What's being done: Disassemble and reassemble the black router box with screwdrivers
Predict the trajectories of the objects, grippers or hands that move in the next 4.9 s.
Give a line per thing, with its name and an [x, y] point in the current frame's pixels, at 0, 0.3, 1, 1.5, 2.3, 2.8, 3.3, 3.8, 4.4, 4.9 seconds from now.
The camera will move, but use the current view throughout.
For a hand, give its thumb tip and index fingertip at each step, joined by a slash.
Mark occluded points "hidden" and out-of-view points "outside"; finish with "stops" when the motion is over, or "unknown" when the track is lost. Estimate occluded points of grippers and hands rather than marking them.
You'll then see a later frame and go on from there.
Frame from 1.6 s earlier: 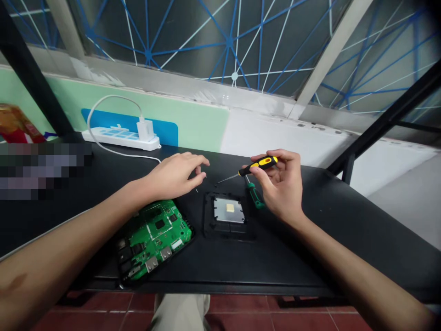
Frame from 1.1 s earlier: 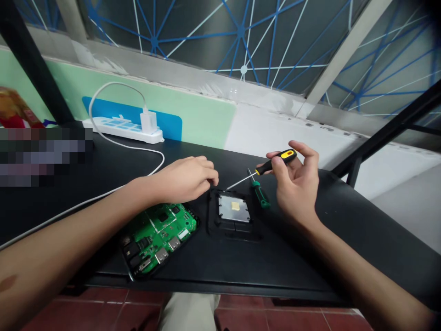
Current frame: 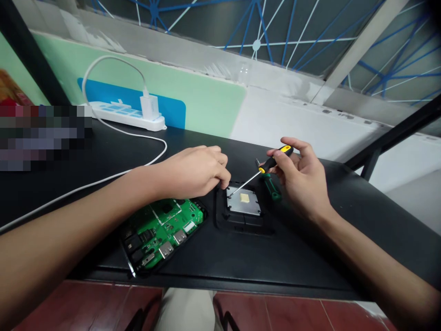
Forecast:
left hand: [216, 177]/[219, 191] [216, 177]/[219, 192] [221, 182]/[226, 198] [221, 185]/[227, 201] [221, 184]/[224, 200] [217, 182]/[221, 197] [218, 182]/[222, 197] [221, 185]/[227, 201] [219, 186]/[227, 201] [220, 188]/[224, 204]
right hand: [272, 149]/[280, 141] [269, 150]/[279, 142] [271, 150]/[281, 141] [273, 151]/[282, 140] [274, 150]/[283, 139] [274, 149]/[284, 139] [274, 151]/[281, 140] [275, 151]/[283, 138] [279, 148]/[289, 136] [266, 158]/[281, 125]

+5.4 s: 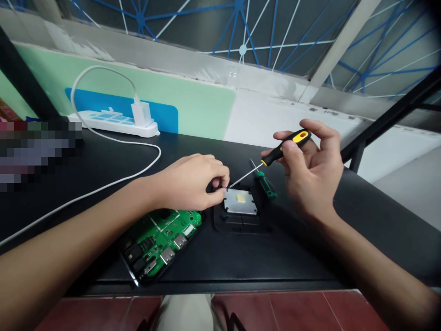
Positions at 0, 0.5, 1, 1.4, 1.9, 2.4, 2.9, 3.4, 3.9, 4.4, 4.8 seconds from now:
yellow and black screwdriver: [274, 154] [280, 154] [278, 155] [279, 152] [280, 154] [271, 160] [268, 160] [255, 152] [239, 150] [249, 153] [255, 153]
small black screw: [227, 188] [231, 188] [230, 188] [230, 184] [234, 192] [226, 198] stops
left hand: [219, 190]/[221, 192] [222, 191]/[222, 194] [223, 189]/[225, 191] [226, 186]/[227, 187] [220, 183]/[228, 186] [208, 180]/[219, 201] [211, 181]/[222, 200] [210, 181]/[221, 200] [213, 180]/[222, 197] stops
right hand: [284, 142]/[298, 126] [291, 140]/[308, 126] [289, 143]/[308, 127] [290, 141]/[307, 127] [286, 143]/[304, 121] [276, 153]/[299, 121] [271, 152]/[292, 122] [250, 144]/[270, 107] [237, 136]/[244, 106] [248, 140]/[262, 110] [260, 137]/[272, 113]

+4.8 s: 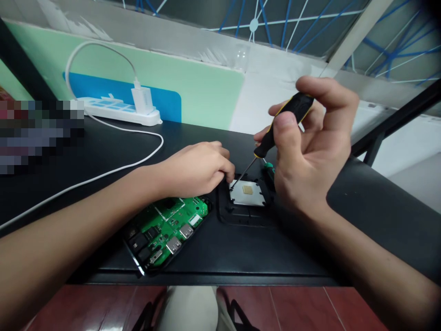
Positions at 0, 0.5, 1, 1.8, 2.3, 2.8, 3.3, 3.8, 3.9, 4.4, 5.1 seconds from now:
right hand: [279, 117]/[294, 86] [278, 126]/[295, 75] [270, 130]/[294, 74] [287, 133]/[296, 72] [285, 134]/[295, 68] [275, 141]/[295, 74] [271, 143]/[289, 76] [266, 145]/[285, 81] [295, 132]/[299, 62] [302, 130]/[291, 72] [272, 133]/[292, 68]

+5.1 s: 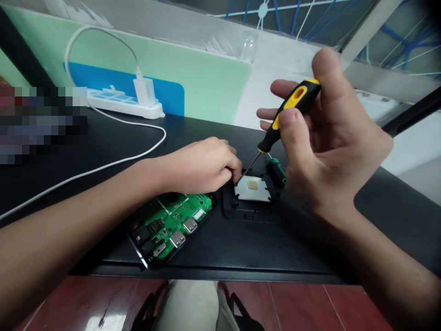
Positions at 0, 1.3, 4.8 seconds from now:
yellow and black screwdriver: [276, 130] [273, 133] [287, 159]
green circuit board: [172, 222] [172, 222] [184, 205]
black router case shell: [173, 229] [173, 229] [181, 210]
left hand: [225, 170]/[235, 185] [226, 177]/[236, 175] [182, 230]/[190, 171]
right hand: [284, 123]/[313, 46] [275, 119]/[280, 63] [264, 138]/[260, 137]

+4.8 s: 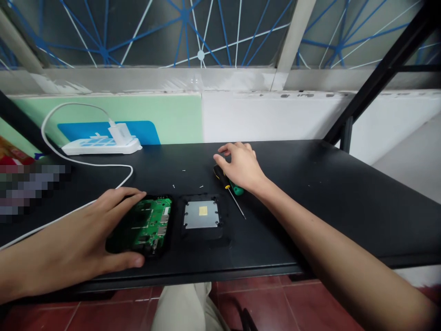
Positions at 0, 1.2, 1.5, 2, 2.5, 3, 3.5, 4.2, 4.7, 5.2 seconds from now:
green circuit board: [146, 226] [179, 218] [181, 217] [179, 217] [181, 218] [180, 218] [180, 216] [179, 213] [183, 193] [178, 190]
black router case shell: [143, 231] [176, 222] [177, 222] [175, 221] [176, 223] [176, 223] [175, 221] [173, 220] [172, 225] [172, 225]
left hand: [143, 248]/[150, 197] [160, 248]/[180, 187] [164, 250]/[181, 188] [164, 251]/[183, 188] [163, 257]/[182, 192] [164, 256]/[182, 194] [162, 259]/[181, 194] [160, 259]/[179, 187] [161, 247]/[165, 161] [166, 223]/[163, 156]
right hand: [216, 155]/[218, 153] [222, 153]/[223, 152] [216, 153]/[218, 151] [199, 206]/[204, 194] [207, 253]/[202, 211] [204, 252]/[201, 211] [203, 250]/[201, 207] [200, 227]/[185, 192] [207, 206]/[198, 171] [207, 205]/[199, 168]

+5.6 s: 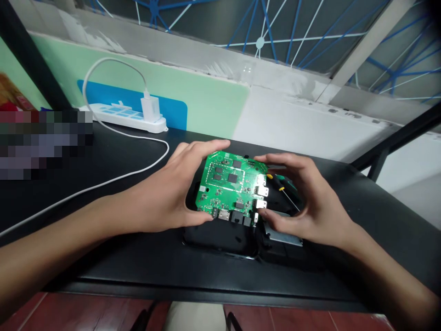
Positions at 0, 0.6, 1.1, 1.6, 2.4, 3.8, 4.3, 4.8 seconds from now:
green circuit board: [232, 188] [233, 185] [231, 182] [234, 182] [252, 179] [251, 163] [250, 168] [252, 168]
left hand: [214, 219]/[232, 145] [212, 214]/[228, 147] [215, 204]/[229, 151] [214, 204]/[231, 152] [233, 200]/[266, 153] [240, 192]/[240, 106] [235, 194]/[245, 120] [234, 195]/[252, 127]
right hand: [260, 211]/[265, 159] [255, 215]/[262, 153] [239, 229]/[254, 154] [239, 222]/[260, 150] [246, 209]/[277, 141] [248, 200]/[286, 130] [251, 203]/[287, 129] [253, 204]/[290, 130]

